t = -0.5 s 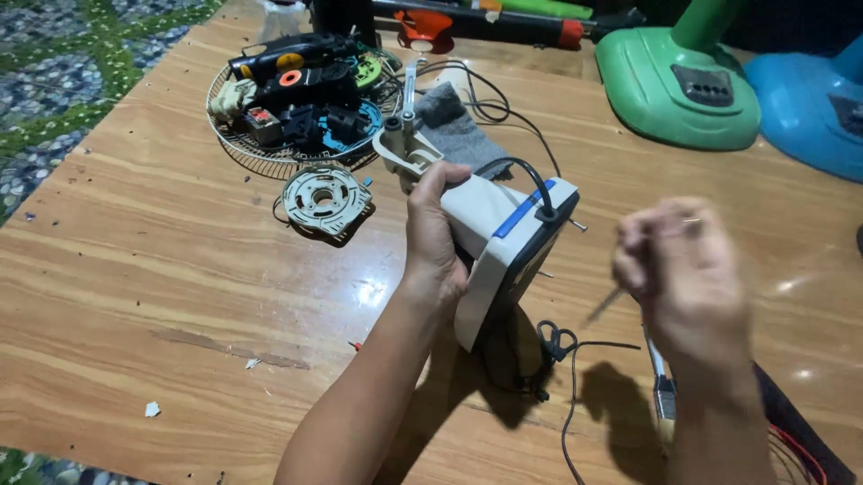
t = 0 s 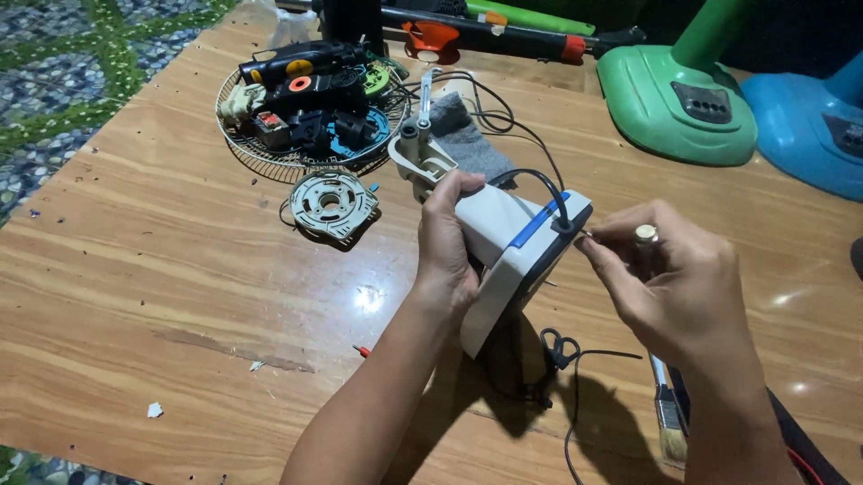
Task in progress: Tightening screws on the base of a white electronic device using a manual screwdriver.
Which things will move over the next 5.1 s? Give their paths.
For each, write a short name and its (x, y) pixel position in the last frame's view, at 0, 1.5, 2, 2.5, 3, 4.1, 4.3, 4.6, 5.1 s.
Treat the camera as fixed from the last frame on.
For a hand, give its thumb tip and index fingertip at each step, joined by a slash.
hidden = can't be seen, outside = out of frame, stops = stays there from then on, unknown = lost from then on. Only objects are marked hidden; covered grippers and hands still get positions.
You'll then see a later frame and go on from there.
white fan base with dark bottom plate: (512, 256) (486, 247) (470, 241) (460, 234) stops
clear-handled screwdriver: (646, 242) (666, 236) (577, 306) (559, 297) (564, 294) (567, 287) (583, 282) (567, 285) (566, 289)
left hand: (480, 178)/(472, 189) (453, 169)/(455, 181) (432, 163)/(435, 171) (416, 159)/(422, 169) stops
right hand: (580, 247)/(591, 238) (658, 224)/(649, 225) (588, 320)/(592, 302) (568, 313)/(571, 298) (575, 308)/(581, 295) (585, 286)/(584, 283) (603, 280)/(603, 294) (587, 284)/(589, 299) (586, 285)/(586, 300)

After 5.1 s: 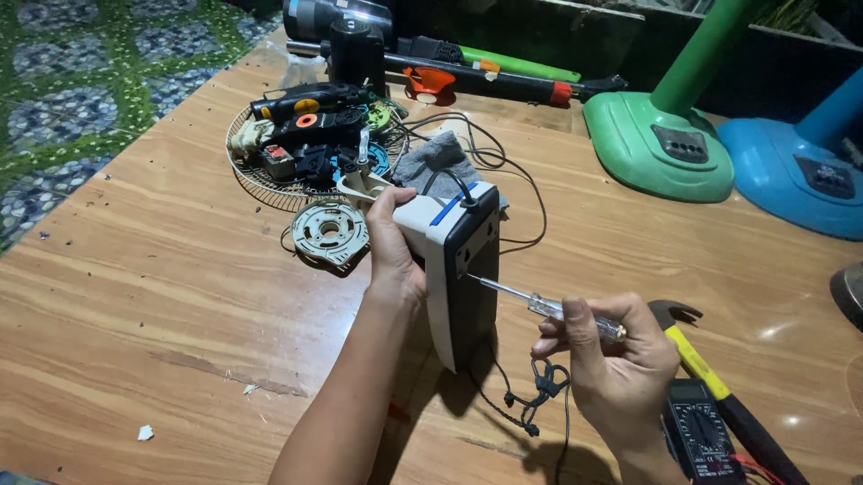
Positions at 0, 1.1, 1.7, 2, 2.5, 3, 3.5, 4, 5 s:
clear-handled screwdriver: (550, 309) (549, 307) (551, 311) (561, 312) (553, 315) (552, 313) (550, 310) (555, 314) (569, 326)
left hand: (411, 188)/(418, 197) (411, 188)/(417, 197) (414, 188)/(419, 197) (415, 187)/(421, 197) (414, 189)/(418, 198) (414, 188)/(417, 198) (412, 187)/(414, 197) (420, 190)/(425, 200) (427, 194)/(431, 204)
right hand: (567, 304)/(569, 320) (569, 299)/(574, 331) (556, 297)/(581, 339) (578, 300)/(589, 337) (566, 302)/(576, 338) (564, 301)/(575, 332) (548, 310)/(570, 318) (558, 324)/(582, 317) (573, 337)/(586, 329)

